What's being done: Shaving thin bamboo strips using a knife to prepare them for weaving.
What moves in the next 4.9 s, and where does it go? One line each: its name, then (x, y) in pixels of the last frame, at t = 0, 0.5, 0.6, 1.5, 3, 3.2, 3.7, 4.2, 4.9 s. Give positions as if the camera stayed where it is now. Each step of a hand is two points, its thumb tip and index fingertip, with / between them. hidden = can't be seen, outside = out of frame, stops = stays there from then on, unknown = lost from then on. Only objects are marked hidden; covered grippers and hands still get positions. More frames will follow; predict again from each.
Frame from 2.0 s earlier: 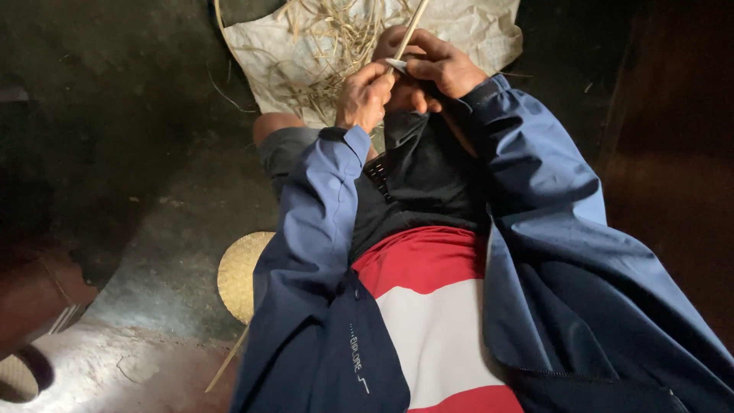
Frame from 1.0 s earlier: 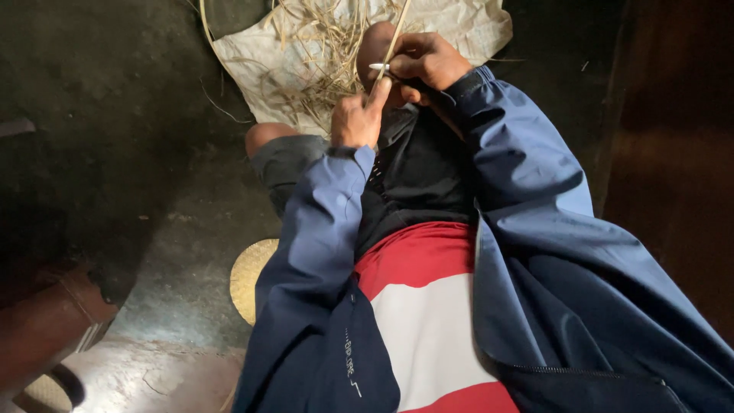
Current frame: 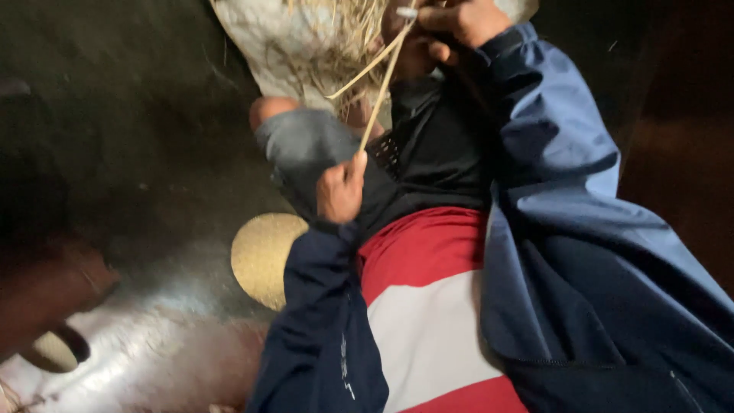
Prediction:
long thin bamboo strip: (374, 117) (380, 89) (381, 87) (377, 86) (395, 43) (395, 45) (382, 88) (374, 115) (363, 157)
knife with wooden handle: (445, 41) (443, 53) (444, 51) (437, 56) (436, 57) (437, 56) (444, 48) stops
left hand: (362, 159)/(359, 183) (366, 96)/(383, 132) (368, 95)/(386, 127) (363, 120)/(368, 147) (412, 46)/(390, 74) (405, 52)/(389, 89) (372, 111)/(374, 125) (358, 160)/(359, 174) (334, 235)/(335, 256)
right hand: (419, 22)/(418, 20) (412, 29)/(401, 23) (412, 27)/(402, 26) (405, 39)/(405, 19) (403, 32)/(408, 32) (409, 36)/(401, 34) (415, 28)/(410, 25) (415, 18)/(419, 18) (417, 18)/(421, 17)

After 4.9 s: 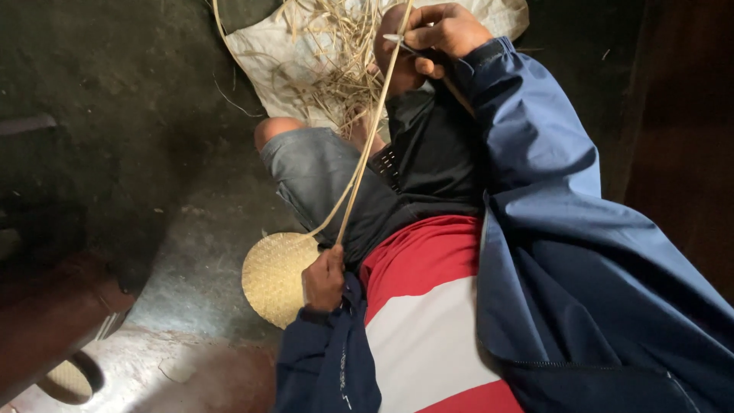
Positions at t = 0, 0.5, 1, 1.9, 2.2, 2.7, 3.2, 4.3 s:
long thin bamboo strip: (361, 170) (354, 183) (380, 111) (388, 53) (390, 50) (390, 59) (385, 65) (370, 122)
knife with wooden handle: (432, 60) (429, 62) (435, 58) (431, 78) (431, 74) (429, 69) (426, 74) (428, 66)
left hand: (337, 247)/(340, 269) (336, 246)/(342, 264) (369, 121)/(392, 137) (401, 72)/(401, 70) (403, 67)/(398, 73) (402, 60)/(390, 89) (399, 66)/(383, 101) (363, 160)/(361, 152)
right hand: (405, 38)/(408, 37) (400, 42)/(400, 43) (404, 37)/(398, 35) (399, 69)/(383, 38) (399, 65)/(392, 47) (390, 53)/(394, 50) (396, 56)/(396, 50) (402, 48)/(400, 45)

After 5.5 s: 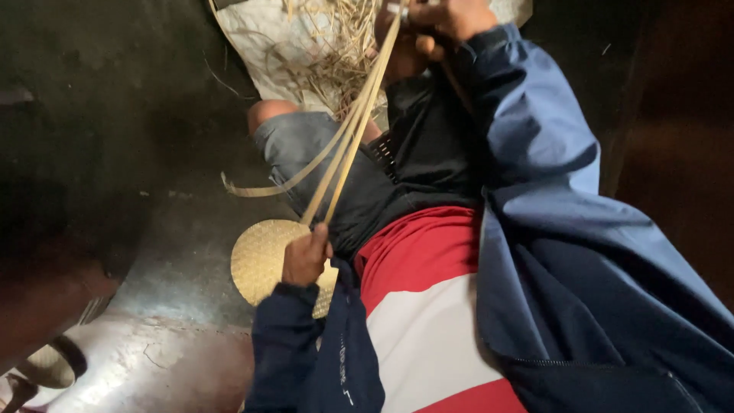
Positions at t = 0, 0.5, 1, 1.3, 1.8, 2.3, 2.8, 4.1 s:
long thin bamboo strip: (347, 163) (343, 153) (343, 137) (394, 36) (393, 40) (396, 41) (393, 51) (387, 72)
knife with wooden handle: (437, 41) (437, 45) (438, 50) (438, 52) (433, 57) (437, 60) (432, 62) (441, 47)
left hand: (322, 235)/(325, 239) (307, 204)/(324, 241) (334, 139)/(349, 149) (398, 45)/(394, 63) (394, 51)/(397, 65) (406, 42)/(396, 40) (412, 46)/(404, 54) (386, 83)/(387, 90)

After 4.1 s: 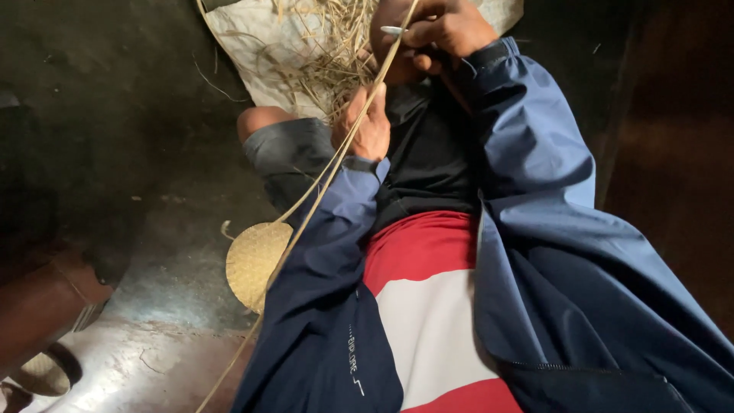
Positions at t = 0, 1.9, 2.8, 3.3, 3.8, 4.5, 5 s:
long thin bamboo strip: (380, 78) (324, 106) (358, 69) (374, 51) (394, 47) (387, 66) (381, 84)
knife with wooden handle: (432, 54) hidden (450, 71) (433, 81) (432, 81) (433, 77) (435, 72)
left hand: (379, 89)/(380, 96) (308, 136)/(327, 154) (344, 91)/(358, 92) (373, 74)/(377, 69) (398, 66)/(388, 68) (377, 80)/(374, 100) (363, 112)/(365, 129)

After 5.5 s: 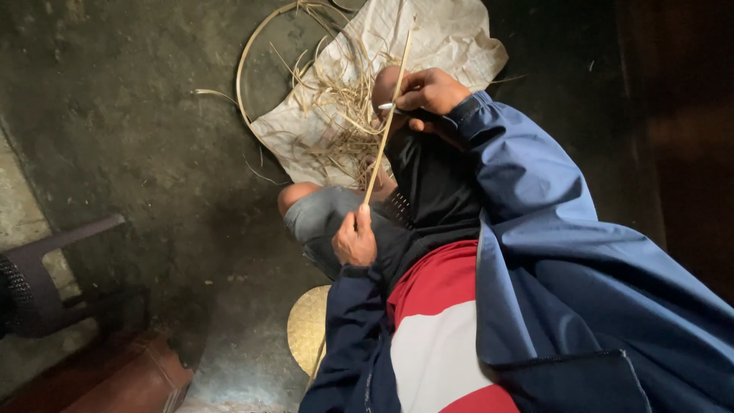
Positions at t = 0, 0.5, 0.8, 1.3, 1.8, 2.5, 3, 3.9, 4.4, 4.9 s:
long thin bamboo strip: (373, 181) (366, 217) (365, 228) (351, 173) (379, 123) (377, 135) (381, 123) (378, 173) (376, 209) (352, 235)
knife with wooden handle: (425, 118) (427, 113) (429, 112) (429, 121) (426, 117) (423, 115) (421, 118) (421, 115) (421, 116) (433, 105)
left hand: (365, 209)/(365, 224) (359, 240)/(362, 256) (354, 255)/(358, 271) (345, 206)/(355, 214) (371, 136)/(385, 154) (363, 136)/(386, 147) (378, 137)/(385, 143) (369, 204)/(378, 195) (369, 246)/(375, 237) (345, 286)/(347, 277)
right hand: (397, 105)/(398, 105) (400, 103)/(401, 101) (403, 99)/(401, 98) (404, 89)/(397, 83) (393, 101)/(381, 92) (392, 99)/(388, 97) (390, 105)/(380, 94) (396, 107)/(396, 96) (396, 107)/(395, 98) (412, 71)/(418, 69)

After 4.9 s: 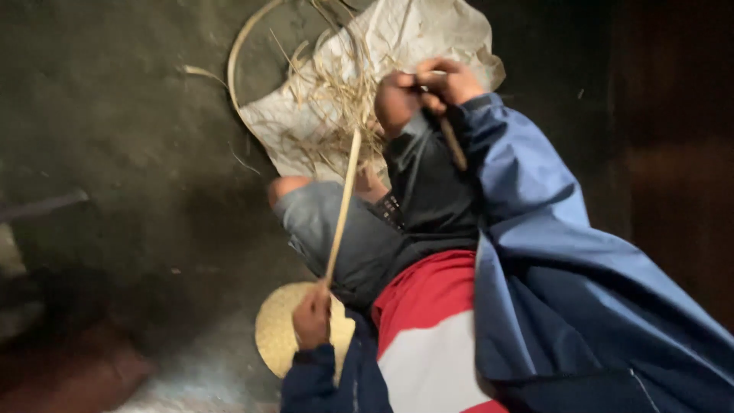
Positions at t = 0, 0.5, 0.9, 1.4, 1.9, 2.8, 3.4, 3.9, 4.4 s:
long thin bamboo strip: (338, 235) (380, 134) (367, 181) (355, 188) (381, 110) (378, 128) (379, 167) (376, 167) (377, 156)
knife with wooden handle: (437, 111) (418, 120) (429, 90) (423, 84) (416, 119) (412, 115) (418, 103) (414, 107) (414, 110)
left hand: (327, 287)/(330, 278) (374, 165)/(369, 151) (349, 232)/(352, 236) (340, 241)/(343, 248) (380, 124)/(385, 125) (376, 145)/(380, 129) (369, 236)/(376, 228) (368, 242)/(374, 229) (375, 200)/(380, 187)
right hand: (420, 74)/(426, 73) (387, 97)/(380, 98) (412, 47)/(411, 52) (404, 39)/(402, 50) (387, 95)/(380, 98) (385, 90)/(373, 95) (397, 68)/(389, 69) (390, 73)/(384, 77) (386, 80)/(385, 89)

